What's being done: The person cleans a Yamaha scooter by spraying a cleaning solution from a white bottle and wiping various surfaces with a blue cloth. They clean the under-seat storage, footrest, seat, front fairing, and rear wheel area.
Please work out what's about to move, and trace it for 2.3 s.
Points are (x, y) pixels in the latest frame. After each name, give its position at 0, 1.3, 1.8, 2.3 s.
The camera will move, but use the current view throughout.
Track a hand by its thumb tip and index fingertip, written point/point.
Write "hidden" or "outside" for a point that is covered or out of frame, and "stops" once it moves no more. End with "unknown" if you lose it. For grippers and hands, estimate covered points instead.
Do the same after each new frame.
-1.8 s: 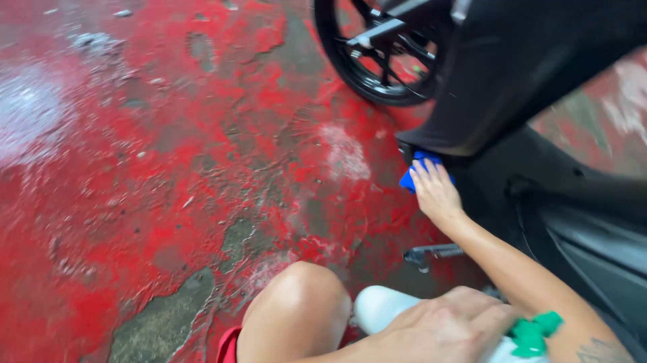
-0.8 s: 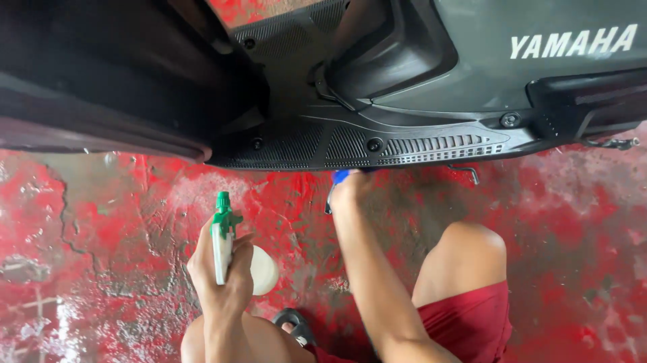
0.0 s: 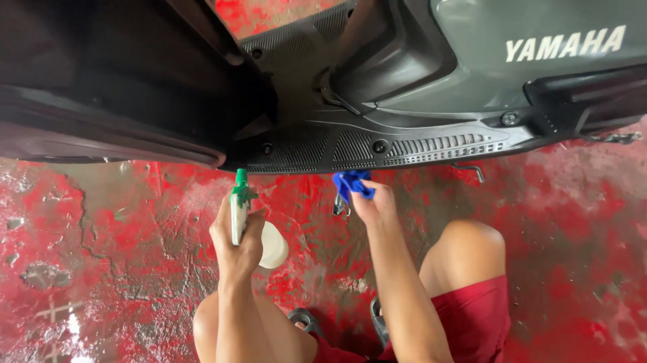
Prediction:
blue cloth: (352, 185) outside outside outside
right hand: (359, 180)/(359, 174) outside outside outside

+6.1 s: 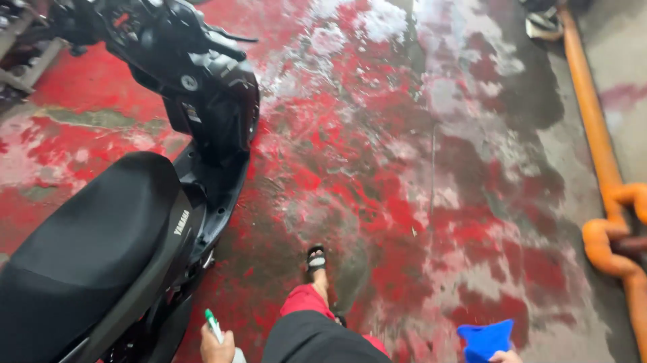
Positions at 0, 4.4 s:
blue cloth: (485, 341) outside
right hand: (636, 221)/outside outside

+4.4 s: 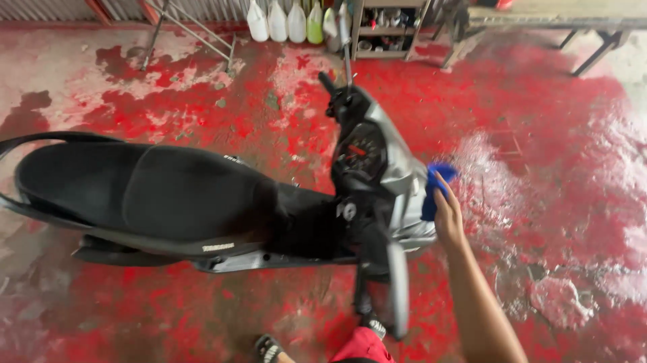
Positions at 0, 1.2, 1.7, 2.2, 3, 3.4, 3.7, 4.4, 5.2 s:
white spray bottle with green nozzle: hidden hidden hidden (147, 294) (221, 276) (257, 275) (270, 268) (265, 269) (266, 274)
blue cloth: (436, 190) (401, 142) (372, 141) (501, 310) (324, 302) (332, 260) (358, 251) (344, 249) (358, 253)
right hand: (438, 192)/(438, 173) (370, 112)/(385, 128) (375, 130)/(370, 124) (445, 293)/(465, 297) (327, 295)/(334, 292) (327, 264)/(337, 257) (343, 255)/(356, 249) (335, 262)/(338, 248) (344, 250)/(352, 240)

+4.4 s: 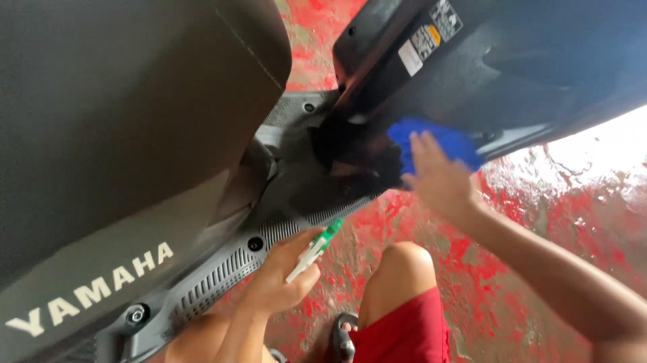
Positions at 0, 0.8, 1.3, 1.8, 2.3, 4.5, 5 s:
white spray bottle with green nozzle: (306, 260) (322, 273) (325, 267) (306, 264) (307, 258) (291, 276) (279, 264)
blue cloth: (433, 144) (552, 106) (451, 27) (427, 33) outside outside outside
left hand: (313, 264)/(333, 240) (328, 275)/(354, 243) (330, 273)/(346, 237) (311, 270)/(333, 244) (310, 267)/(330, 234) (302, 271)/(322, 245) (292, 262)/(313, 239)
right hand: (416, 180)/(417, 150) (481, 127)/(512, 85) (413, 59)/(434, 23) (389, 67)/(405, 24) (444, 17)/outside outside unknown

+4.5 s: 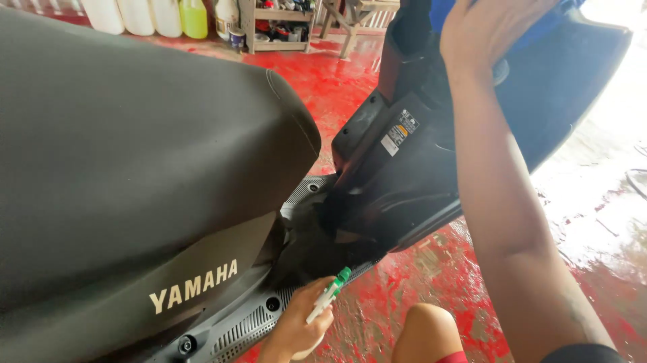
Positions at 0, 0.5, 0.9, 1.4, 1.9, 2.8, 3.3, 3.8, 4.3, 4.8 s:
white spray bottle with green nozzle: (319, 311) (307, 303) (307, 312) (313, 316) (330, 310) (328, 309) (326, 308) (329, 307) (319, 309) (321, 323)
blue cloth: (475, 12) (481, 62) (486, 98) (491, 141) (504, 69) (517, 126) (387, 173) (400, 212) (461, 189) (345, 236)
left hand: (329, 305)/(344, 282) (318, 300)/(334, 281) (316, 308)/(335, 293) (324, 309)/(343, 294) (339, 305)/(357, 288) (339, 306)/(351, 282) (333, 309)/(347, 283) (338, 311)/(345, 282) (326, 310)/(344, 289) (329, 323)/(339, 295)

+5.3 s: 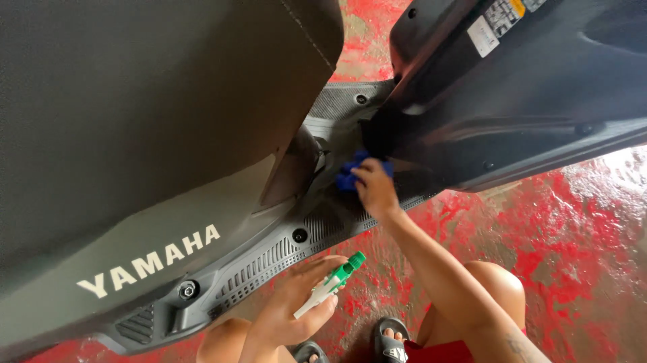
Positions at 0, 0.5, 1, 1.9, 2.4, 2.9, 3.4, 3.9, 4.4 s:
white spray bottle with green nozzle: (318, 295) (308, 293) (314, 300) (350, 312) outside outside outside outside outside
blue cloth: (362, 172) (357, 164) (354, 191) (344, 165) (312, 231) (337, 210) (382, 192) (369, 183) (404, 179)
left hand: (330, 297)/(346, 265) (322, 299)/(338, 267) (324, 304)/(344, 269) (357, 320)/(384, 289) outside outside outside/(336, 356) outside/(338, 348) outside
right hand: (357, 183)/(351, 169) (343, 179)/(348, 154) (342, 213)/(328, 190) (336, 177)/(328, 159) (305, 242)/(291, 225) (331, 218)/(333, 193) (379, 199)/(407, 199) (350, 196)/(354, 173) (404, 178)/(430, 177)

